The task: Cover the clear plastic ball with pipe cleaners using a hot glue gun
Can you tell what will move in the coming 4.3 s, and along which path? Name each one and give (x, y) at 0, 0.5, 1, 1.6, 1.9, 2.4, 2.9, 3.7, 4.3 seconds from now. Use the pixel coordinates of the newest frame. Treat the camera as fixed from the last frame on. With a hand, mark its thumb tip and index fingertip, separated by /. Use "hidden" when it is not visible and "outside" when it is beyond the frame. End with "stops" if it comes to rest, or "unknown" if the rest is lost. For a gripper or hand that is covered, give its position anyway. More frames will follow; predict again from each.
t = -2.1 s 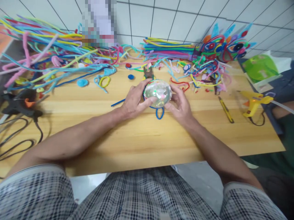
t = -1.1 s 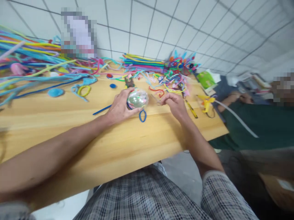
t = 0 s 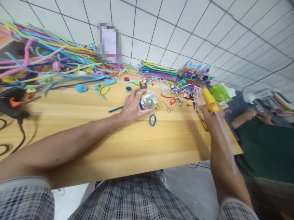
yellow hot glue gun: (210, 101) (165, 118) (164, 116) stops
right hand: (199, 106)/(203, 104) (165, 120)/(163, 110) (164, 119)/(161, 111) (163, 119)/(161, 111) stops

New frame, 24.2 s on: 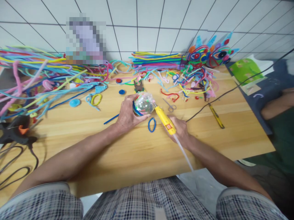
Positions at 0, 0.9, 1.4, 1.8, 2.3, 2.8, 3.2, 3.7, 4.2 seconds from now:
yellow hot glue gun: (165, 120) (168, 116) (171, 107) (170, 109) (167, 116) stops
left hand: (151, 117)/(138, 95) (151, 116)/(137, 94) (150, 111)/(137, 93) (150, 111)/(137, 93) (150, 114)/(138, 93) stops
right hand: (164, 123)/(162, 118) (164, 120)/(164, 119) (167, 114)/(166, 115) (167, 114)/(168, 115) (169, 116)/(165, 114) (168, 117)/(164, 114) (167, 119)/(163, 114) stops

